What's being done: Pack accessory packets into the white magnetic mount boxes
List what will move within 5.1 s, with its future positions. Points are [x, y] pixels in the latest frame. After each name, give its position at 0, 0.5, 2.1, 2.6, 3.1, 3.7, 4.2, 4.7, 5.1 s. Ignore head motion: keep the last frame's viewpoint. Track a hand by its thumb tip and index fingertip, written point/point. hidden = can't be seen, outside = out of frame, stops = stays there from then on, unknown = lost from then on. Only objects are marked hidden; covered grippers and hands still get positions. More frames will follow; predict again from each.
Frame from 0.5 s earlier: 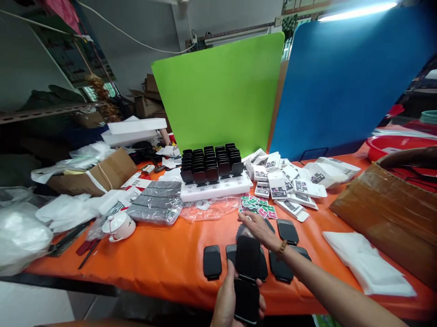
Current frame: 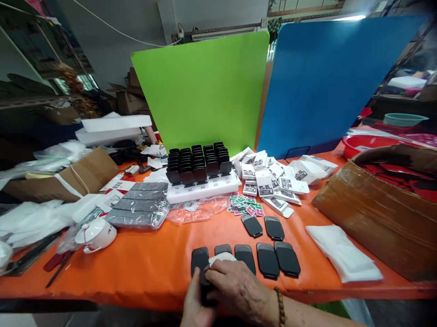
black folding magnetic mount: [207, 283] [208, 283] [231, 230] stops
black folding magnetic mount: hidden hidden [199, 177] [206, 234] [211, 264] [219, 267] [199, 282] [214, 227] [218, 231]
blue and white wiping cloth: [222, 259] [226, 258] hidden [226, 217] [214, 233] [241, 257] [218, 299] [239, 234] [217, 212]
right hand: [208, 294]/[207, 284] [213, 303]/[206, 278] [202, 172]/[201, 172] [211, 207]/[217, 204] [203, 263]/[196, 259] [220, 238]/[224, 240] [211, 292]/[198, 284] [216, 224]/[222, 226] [217, 214]/[214, 211]

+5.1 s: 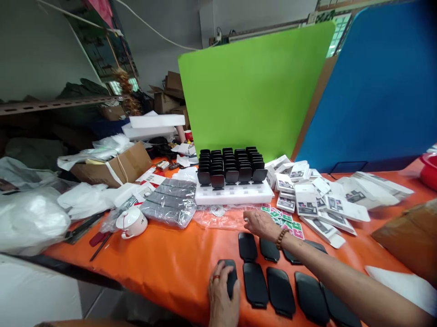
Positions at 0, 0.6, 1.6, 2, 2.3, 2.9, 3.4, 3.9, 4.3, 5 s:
black folding magnetic mount: hidden [216, 178] [240, 296] [247, 305] [216, 304] [229, 283] [226, 242] [230, 242] [228, 243] [234, 242]
blue and white wiping cloth: [247, 221] [220, 170] [233, 253] [252, 249] outside [240, 270] [306, 237] [363, 233] [359, 233] [376, 243]
left hand: [234, 279]/[232, 267] [225, 274]/[221, 264] [233, 270]/[241, 266] [236, 286]/[248, 293] unknown
right hand: [247, 223]/[244, 219] [218, 170]/[217, 169] [230, 247]/[224, 245] [243, 265]/[248, 264] [220, 325]/[214, 324] [237, 286]/[227, 275] [296, 235]/[293, 232] [360, 222]/[360, 219] [356, 233]/[357, 225] [293, 255]/[293, 244]

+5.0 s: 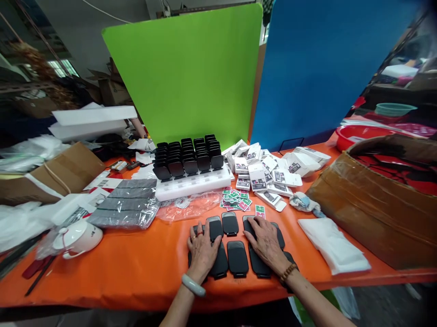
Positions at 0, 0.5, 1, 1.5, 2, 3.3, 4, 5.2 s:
black folding magnetic mount: [230, 223] [230, 223] [230, 223] [234, 222] [237, 231] stops
black folding magnetic mount: [194, 263] [194, 263] [194, 263] [202, 271] [204, 272] [204, 267] stops
black folding magnetic mount: [287, 265] [287, 265] [287, 265] [287, 265] [287, 265] [287, 259] [281, 255] [285, 262]
left hand: [215, 235]/[206, 222] [200, 240]/[200, 225] [198, 233]/[198, 224] [218, 241]/[219, 225] [220, 241]/[220, 227] [222, 260]/[214, 245] [216, 259]/[216, 248] [214, 257]/[214, 246]
right hand: [247, 230]/[247, 221] [257, 213]/[258, 211] [240, 231]/[237, 224] [223, 238]/[220, 224] [246, 233]/[243, 220] [287, 256]/[283, 240] [285, 245]/[283, 236] [354, 249]/[340, 240]

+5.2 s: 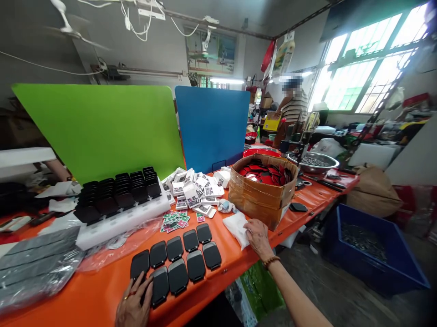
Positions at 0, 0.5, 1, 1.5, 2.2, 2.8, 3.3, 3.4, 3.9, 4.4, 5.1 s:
black folding magnetic mount: [139, 298] [139, 298] [139, 298] [139, 298] [139, 298] [139, 298] [139, 298] [139, 298] [139, 298] [134, 311] [134, 312]
small translucent white pouch: [237, 227] [195, 249] [156, 297] [166, 298] [161, 314] [157, 322] outside outside outside outside outside
left hand: [151, 287]/[154, 277] [150, 261]/[177, 266] [153, 280]/[154, 279] [151, 288]/[158, 288] [154, 293]/[163, 289] [148, 294]/[155, 312] [136, 313]/outside [134, 320]/outside outside outside outside
right hand: [250, 231]/[244, 227] [208, 254]/[199, 254] [170, 309]/[160, 317] [185, 271]/[180, 271] [164, 296]/[168, 300] [166, 290]/[170, 301] [150, 309]/[161, 324] [148, 311]/[161, 325] outside [141, 315]/[136, 301] [138, 315]/[136, 299]

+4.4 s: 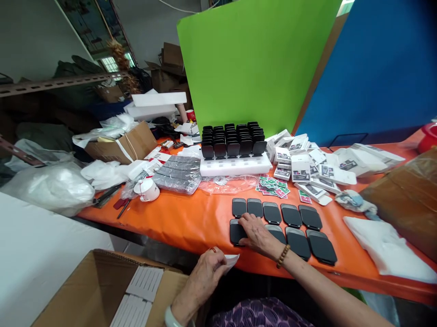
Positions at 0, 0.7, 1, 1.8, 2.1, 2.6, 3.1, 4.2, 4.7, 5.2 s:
black folding magnetic mount: [238, 233] [237, 233] [241, 231] [258, 245] [259, 246] [258, 248] [255, 249] [215, 224] [221, 222] [218, 227]
small translucent white pouch: [230, 262] [228, 264] [229, 265] [251, 274] [259, 272] [262, 265] [255, 248] [216, 222] [222, 220] [218, 224]
small translucent white pouch: hidden hidden hidden hidden hidden hidden hidden [387, 238] [372, 234] [382, 235]
left hand: [227, 267]/[229, 273] [227, 266]/[229, 270] [229, 265]/[231, 270] [254, 261]/[249, 268] [258, 252]/[251, 259] [259, 249]/[254, 256] [254, 237]/[248, 242] [216, 211]/[210, 211] [234, 214]/[222, 208] [253, 220]/[238, 211]
right hand: [242, 238]/[239, 227] [239, 236]/[239, 226] [243, 228]/[241, 219] [260, 248]/[259, 237] [268, 252]/[265, 232] [273, 242]/[277, 247] [263, 247]/[263, 241] [422, 245]/[413, 246] [389, 232]/[385, 233] [412, 243]/[409, 246]

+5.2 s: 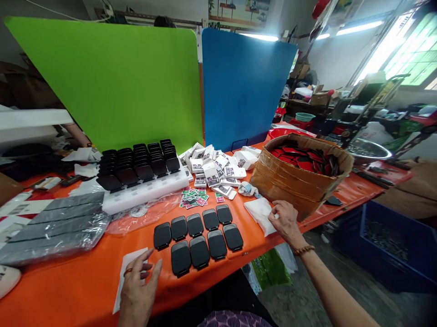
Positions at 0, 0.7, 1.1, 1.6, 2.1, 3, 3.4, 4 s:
black folding magnetic mount: [180, 258] [180, 258] [180, 258] [180, 258] [180, 264] [177, 274] [182, 286] [177, 291]
small translucent white pouch: [262, 214] [201, 273] [198, 289] [190, 311] [174, 315] [175, 310] [179, 313] [177, 288]
left hand: [162, 259]/[152, 252] [198, 261]/[204, 264] [191, 277]/[193, 276] [178, 283]/[175, 298] [170, 314]/[171, 321] [170, 307]/[173, 312] [175, 295]/[171, 306] [167, 283]/[164, 289]
right hand: [273, 214]/[272, 216] [209, 267]/[208, 259] [192, 277]/[200, 280] [196, 276]/[198, 288] [185, 270]/[179, 261] [177, 269]/[182, 255] [183, 282]/[181, 267] [183, 276]/[186, 281]

